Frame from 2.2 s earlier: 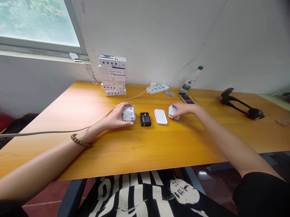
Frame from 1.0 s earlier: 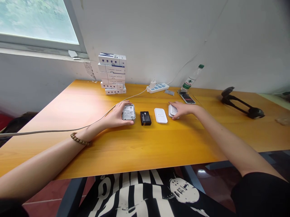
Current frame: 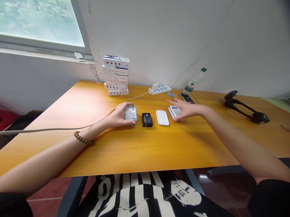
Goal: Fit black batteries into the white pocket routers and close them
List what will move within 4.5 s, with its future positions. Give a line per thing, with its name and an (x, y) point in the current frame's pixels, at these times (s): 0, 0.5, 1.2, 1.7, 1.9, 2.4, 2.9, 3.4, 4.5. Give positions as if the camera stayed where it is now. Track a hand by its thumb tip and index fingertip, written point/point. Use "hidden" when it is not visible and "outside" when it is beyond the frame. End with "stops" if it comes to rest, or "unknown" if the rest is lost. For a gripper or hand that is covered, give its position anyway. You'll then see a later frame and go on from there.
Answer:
white pocket router body: (131, 113) (145, 147) (147, 142) stops
black battery: (147, 119) (146, 119) (146, 136) (147, 138) (148, 141) (149, 141) (149, 141) hidden hidden
white router back cover: (162, 118) (162, 118) (162, 118) (162, 118) (162, 118) (162, 118) (162, 116) (150, 141) (149, 141)
left hand: (135, 122)/(134, 106) (147, 166)/(152, 140) (146, 160)/(147, 128) (146, 159)/(149, 130) (145, 159)/(150, 132) (146, 161)/(149, 139) (145, 159)/(147, 138) (146, 160)/(146, 134) (147, 156)/(146, 136)
right hand: (174, 121)/(167, 101) (147, 126)/(142, 116) (148, 146)/(145, 133) (148, 147)/(146, 137) (150, 153)/(149, 145) (156, 125)/(152, 112) (157, 127)/(153, 108) (156, 157)/(151, 138) (151, 150)/(149, 135)

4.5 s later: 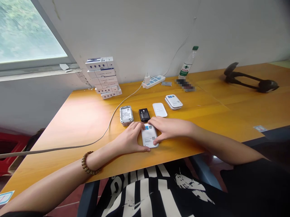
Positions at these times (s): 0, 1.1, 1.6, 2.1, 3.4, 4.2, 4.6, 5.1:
white pocket router body: (149, 136) (145, 137) (143, 134) (141, 125) (144, 126) (174, 96) (174, 98) (174, 99)
white router back cover: (149, 136) (145, 137) (143, 134) (141, 125) (144, 126) (174, 95) (174, 98) (174, 99)
left hand: (150, 151)/(145, 131) (140, 124)/(139, 128) (137, 123)/(130, 132) (144, 130)/(141, 137) (145, 128)/(139, 139) (129, 112)/(126, 119) (127, 114)/(124, 102) (129, 125)/(129, 107)
right hand: (152, 144)/(149, 130) (144, 131)/(149, 128) (144, 140)/(144, 135) (144, 138)/(146, 137) (143, 113)/(143, 114) (180, 102)/(167, 91) (180, 106)/(167, 94) (179, 106)/(168, 90)

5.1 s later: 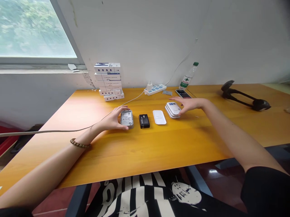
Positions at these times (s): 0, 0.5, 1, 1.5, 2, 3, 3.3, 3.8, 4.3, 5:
white pocket router body: (127, 118) (140, 136) (143, 143) (144, 143) (145, 143) (145, 144) (146, 143) (144, 142) (142, 137) (142, 125)
black battery: (144, 121) (144, 119) (147, 128) (144, 138) (145, 142) (140, 143) hidden hidden hidden hidden
white router back cover: (159, 117) (159, 117) (159, 117) (159, 117) (159, 117) (148, 137) (146, 142) (144, 141) (142, 137) (142, 125)
left hand: (128, 129)/(129, 111) (141, 151)/(142, 130) (144, 163)/(141, 135) (145, 161)/(142, 134) (147, 163)/(146, 136) (146, 161)/(143, 131) (147, 160)/(145, 133) (145, 156)/(146, 134) (142, 133)/(137, 135) (143, 133)/(144, 137)
right hand: (178, 115)/(169, 99) (143, 127)/(138, 117) (148, 140)/(149, 131) (145, 146)/(141, 139) (154, 152)/(147, 145) (151, 152)/(150, 133) (149, 157)/(144, 138) (145, 128)/(146, 129) (144, 133)/(147, 136) (142, 137)/(146, 139)

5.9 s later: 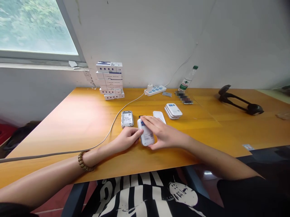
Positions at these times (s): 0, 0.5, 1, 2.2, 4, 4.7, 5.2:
white pocket router body: (146, 132) (174, 106) stops
white pocket router body: (127, 118) (127, 118) (128, 119) (141, 143) (146, 142) stops
black battery: (143, 121) (143, 121) (143, 121) (144, 120) (145, 140) (145, 139) (144, 141)
white router back cover: (146, 131) (174, 106) stops
white router back cover: (159, 116) (159, 116) (159, 116) (159, 116) (159, 116) (157, 119) (148, 132)
left hand: (144, 130)/(137, 142) (131, 124)/(128, 109) (131, 129)/(129, 111) (143, 161)/(145, 136) (147, 156)/(144, 139) (147, 156)/(143, 141) (147, 157)/(143, 136)
right hand: (149, 144)/(139, 118) (179, 115)/(168, 100) (179, 115)/(168, 102) (146, 126)/(140, 117) (149, 138)/(147, 135) (155, 129)/(151, 112) (151, 143)/(148, 127)

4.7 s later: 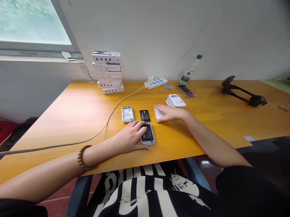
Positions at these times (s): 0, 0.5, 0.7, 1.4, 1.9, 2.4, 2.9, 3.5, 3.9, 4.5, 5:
white pocket router body: (147, 134) (147, 136) (148, 134) (145, 134) (147, 131) (146, 129) (143, 131) (142, 119) (141, 123) (143, 121) (179, 97)
white router back cover: (158, 113) (150, 126) (148, 132) (146, 133) (147, 130) (146, 128) (143, 131) (142, 119) (141, 123) (143, 121) (179, 96)
left hand: (149, 150)/(145, 134) (149, 150)/(144, 130) (148, 150)/(144, 129) (147, 148)/(143, 130) (145, 143)/(145, 127) (147, 144)/(145, 122) (140, 126)/(134, 131) (143, 124)/(142, 128) (140, 119)/(135, 130) (147, 130)/(141, 135) (137, 117)/(133, 120)
right hand: (157, 123)/(152, 106) (153, 137)/(149, 121) (154, 146)/(150, 131) (152, 146)/(142, 132) (145, 121)/(149, 124) (144, 118)/(146, 123) (145, 128)/(146, 129) (142, 133)/(146, 135) (141, 133)/(141, 132) (142, 138)/(136, 110) (179, 104)/(171, 86)

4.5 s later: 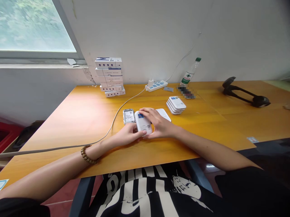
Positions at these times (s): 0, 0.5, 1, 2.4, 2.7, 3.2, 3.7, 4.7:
white pocket router body: (143, 123) (179, 98) stops
white pocket router body: (129, 116) (129, 116) (130, 117) (141, 122) stops
black battery: (146, 115) (146, 115) (146, 115) (141, 117) stops
white router back cover: (144, 122) (179, 98) (177, 100) stops
left hand: (148, 132)/(142, 137) (138, 119)/(134, 122) (136, 126)/(132, 110) (139, 133)/(137, 113) (139, 132)/(137, 112) (137, 131)/(138, 121) (138, 130)/(137, 123) (138, 131)/(139, 117)
right hand: (143, 139)/(136, 113) (179, 106)/(170, 89) (179, 108)/(170, 92) (142, 124)/(137, 117) (141, 122)/(136, 113) (143, 129)/(137, 121) (144, 130)/(138, 123) (142, 131)/(137, 118)

